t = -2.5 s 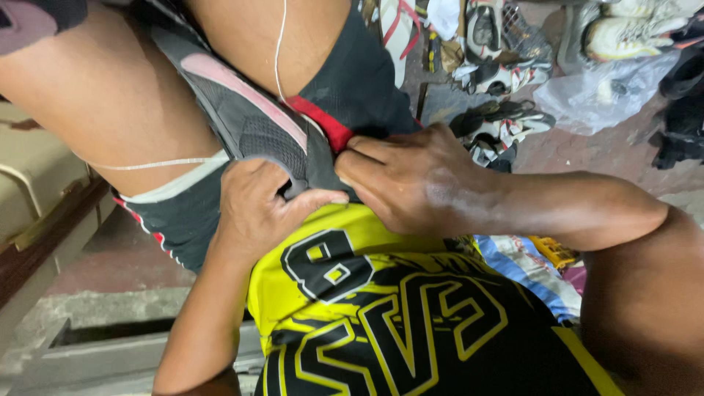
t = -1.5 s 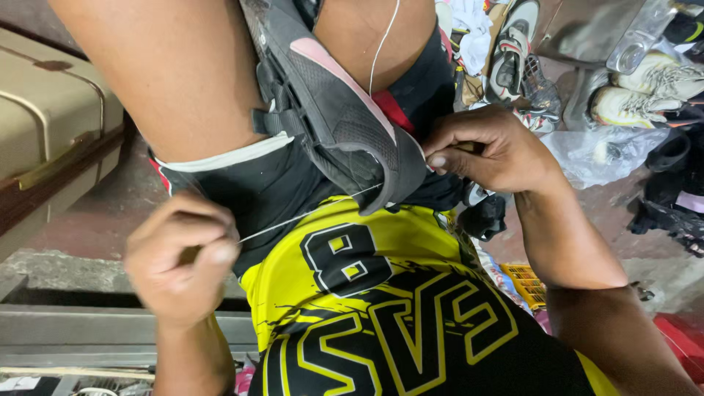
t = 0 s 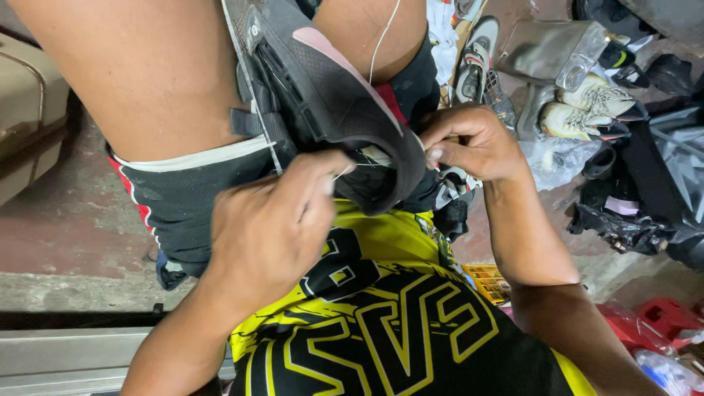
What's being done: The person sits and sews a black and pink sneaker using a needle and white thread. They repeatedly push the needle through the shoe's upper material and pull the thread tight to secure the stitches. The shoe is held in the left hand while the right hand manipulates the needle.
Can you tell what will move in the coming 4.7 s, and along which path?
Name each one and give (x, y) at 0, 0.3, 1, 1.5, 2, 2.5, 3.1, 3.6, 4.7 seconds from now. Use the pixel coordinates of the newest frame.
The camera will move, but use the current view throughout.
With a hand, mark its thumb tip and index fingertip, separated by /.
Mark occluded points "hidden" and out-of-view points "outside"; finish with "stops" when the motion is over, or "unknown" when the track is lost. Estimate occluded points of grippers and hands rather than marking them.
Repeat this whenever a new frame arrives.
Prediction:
black and pink sneaker: (336, 99) (329, 100) (334, 100) (339, 99) (342, 93) (333, 103) (296, 103) (298, 93) (312, 86)
white thread: (330, 176) (288, 156) (284, 162) (220, 190) (228, 164) (187, 176) (165, 157) (167, 151) (213, 152)
left hand: (329, 178)/(340, 159) (344, 182)/(356, 152) (340, 199)/(354, 156) (98, 187)/(113, 197) (342, 178)/(347, 159) (323, 181)/(339, 186) (316, 188)/(327, 178) (306, 183)/(300, 186) (389, 185)/(384, 181)
right hand: (432, 153)/(424, 153) (427, 152)/(420, 152) (430, 149)/(422, 150) (440, 142)/(430, 143) (442, 146)/(435, 144) (439, 157)/(426, 159) (412, 183)/(390, 160) (413, 171)/(407, 153) (399, 212)/(437, 181)

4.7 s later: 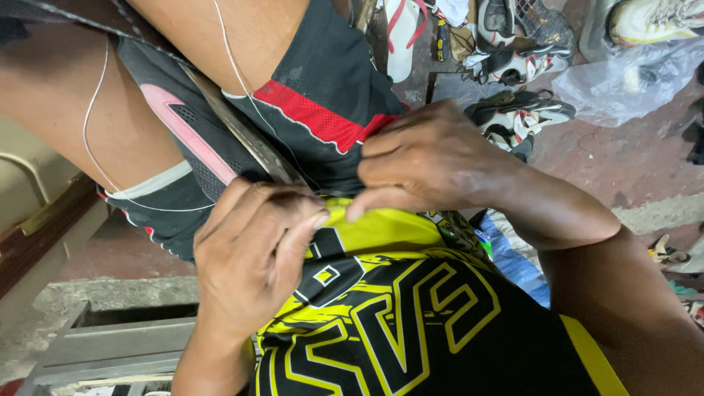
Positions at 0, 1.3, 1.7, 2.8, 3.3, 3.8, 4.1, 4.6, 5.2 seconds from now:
black and pink sneaker: (204, 137) (200, 133) (198, 137) (236, 134) (244, 142) (232, 135) (229, 134) (221, 136) (229, 133)
stitching needle with handle: hidden (323, 230) (332, 213) (355, 170) (363, 173) (353, 176) (354, 177) (316, 180) (354, 141)
white thread: (160, 208) (156, 184) (324, 218) (180, 183) (182, 251) (249, 226) (236, 216) (132, 133) (166, 231)
left hand: (321, 208)/(311, 207) (358, 238)/(283, 163) (368, 248)/(266, 158) (198, 223)/(169, 214) (75, 271)/(90, 310) (258, 201)/(229, 244) (253, 210)/(222, 238) (221, 200)/(216, 241) (279, 207)/(266, 219)
right hand: (359, 222)/(396, 181) (327, 216)/(324, 200) (495, 29)/(501, 14) (321, 215)/(311, 138) (324, 210)/(317, 143) (320, 211)/(308, 150) (326, 224)/(303, 131) (324, 230)/(315, 172) (341, 163)/(352, 182)

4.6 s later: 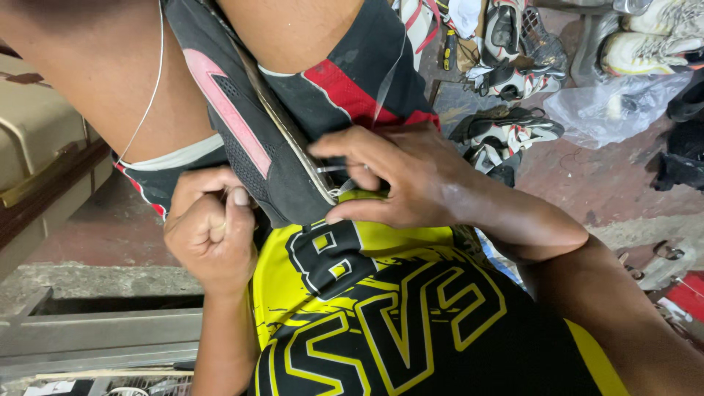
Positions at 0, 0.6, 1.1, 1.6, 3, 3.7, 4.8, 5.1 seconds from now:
black and pink sneaker: (244, 116) (258, 111) (271, 135) (244, 136) (237, 141) (242, 135) stops
stitching needle with handle: (339, 168) (399, 126) (345, 108) hidden (335, 212) (310, 203) (316, 201) (316, 199)
white thread: (148, 105) (181, 211) (197, 233) (324, 133) stops
left hand: (237, 183)/(229, 226) (295, 195)/(281, 206) (310, 215)/(277, 232) (312, 220)/(294, 196) (273, 229)/(268, 180) (281, 222)/(276, 181) (291, 219)/(286, 189) (303, 219)/(292, 186)
right hand: (344, 220)/(337, 160) (384, 147)/(391, 168) (319, 133)/(342, 157) (497, 154)/(481, 143) (353, 220)/(340, 201) (345, 202)/(314, 197) (353, 201)/(319, 194) (362, 196)/(317, 192)

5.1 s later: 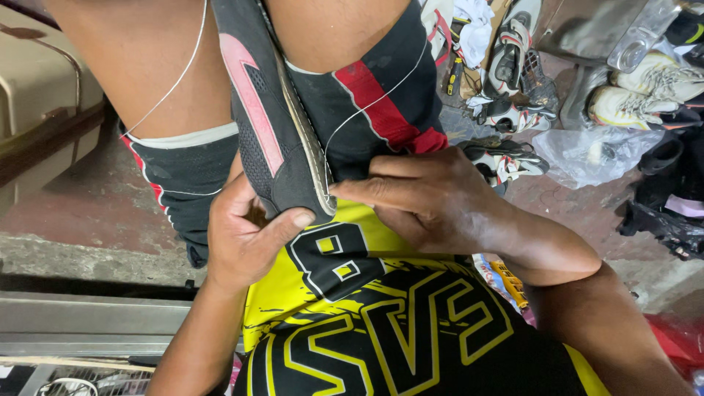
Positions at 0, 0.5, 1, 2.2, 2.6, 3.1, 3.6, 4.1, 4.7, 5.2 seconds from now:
black and pink sneaker: (269, 116) (286, 109) (291, 100) (303, 108) (291, 101) (290, 98) (285, 95) (284, 102) (286, 94) (296, 107)
stitching needle with handle: (331, 194) (353, 180) hidden (381, 170) (369, 174) (366, 166) (372, 169) (378, 172) stops
white thread: (361, 111) (361, 111) (361, 111) (280, 201) (197, 154) (191, 152) (203, 153) (203, 153) (203, 153) (209, 176)
left hand: (313, 213)/(306, 178) (345, 202)/(323, 170) (350, 188)/(329, 151) (211, 204)/(242, 219) (312, 185)/(323, 173) (307, 180)/(319, 171) (338, 187)/(292, 200) (332, 195)/(314, 187) (352, 184)/(315, 178) (157, 174)/(140, 192)
right hand: (376, 198)/(335, 187) (394, 198)/(361, 174) (367, 172)/(361, 168) (398, 164)/(385, 165) (393, 179)/(378, 168) (399, 171)/(377, 158) (384, 188)/(379, 172) (389, 186)/(387, 158) (395, 181)/(372, 153) (400, 175)/(374, 167)

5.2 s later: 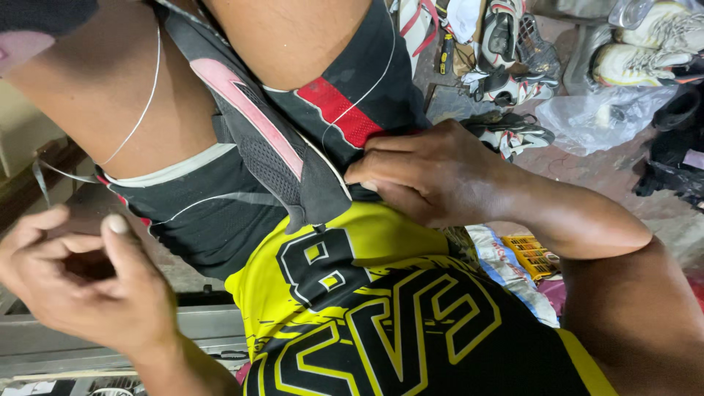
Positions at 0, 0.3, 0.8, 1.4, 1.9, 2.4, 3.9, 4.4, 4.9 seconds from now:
black and pink sneaker: (264, 126) (269, 125) (257, 124) (261, 124) (241, 124) (234, 116) (228, 124) (237, 118) (256, 120)
stitching needle with handle: (361, 185) (363, 177) (354, 180) (369, 165) (381, 154) hidden hidden (389, 199) (369, 179)
white thread: (187, 209) (273, 221) (165, 206) (163, 201) (353, 171) (328, 173) (341, 215) (324, 196) (226, 210)
left hand: (139, 211)/(127, 230) (280, 218)/(266, 218) (276, 196)/(285, 181) (283, 203)/(277, 209) (273, 207)/(274, 201) (358, 194)/(345, 190) (383, 251)/(305, 138) (304, 225)/(285, 188) (168, 217)/(154, 269)
right hand: (381, 180)/(353, 176) (377, 170)/(358, 164) (378, 177)/(353, 173) (378, 192)/(364, 171) (372, 173)/(421, 149) (372, 211)/(412, 174) (531, 24)/(531, 23) (402, 192)/(376, 148) (324, 221)/(318, 149)

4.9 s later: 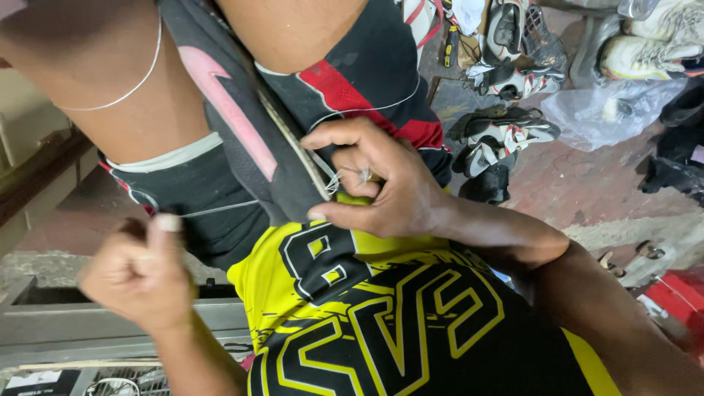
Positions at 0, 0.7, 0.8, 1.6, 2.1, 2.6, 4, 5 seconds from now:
black and pink sneaker: (248, 116) (241, 123) (242, 123) (255, 123) (258, 133) (250, 125) (266, 112) (266, 132)
stitching needle with handle: (366, 175) hidden hidden (355, 127) (338, 130) hidden hidden hidden
white thread: (220, 208) (329, 178) (326, 180) (184, 207) (180, 227) (370, 138) (370, 138) (227, 216)
left hand: (163, 215)/(149, 267) (265, 205)/(244, 223) (264, 203)/(242, 227) (298, 201)/(310, 201) (296, 209)/(292, 209) (308, 213)/(284, 175) (332, 190)/(307, 153) (218, 224)/(197, 211)
right hand: (320, 218)/(313, 145) (363, 223)/(325, 113) (336, 237)/(302, 119) (335, 156)/(352, 172) (314, 159)/(336, 179) (411, 149)/(384, 137) (363, 165)/(335, 162) (364, 177)/(346, 168)

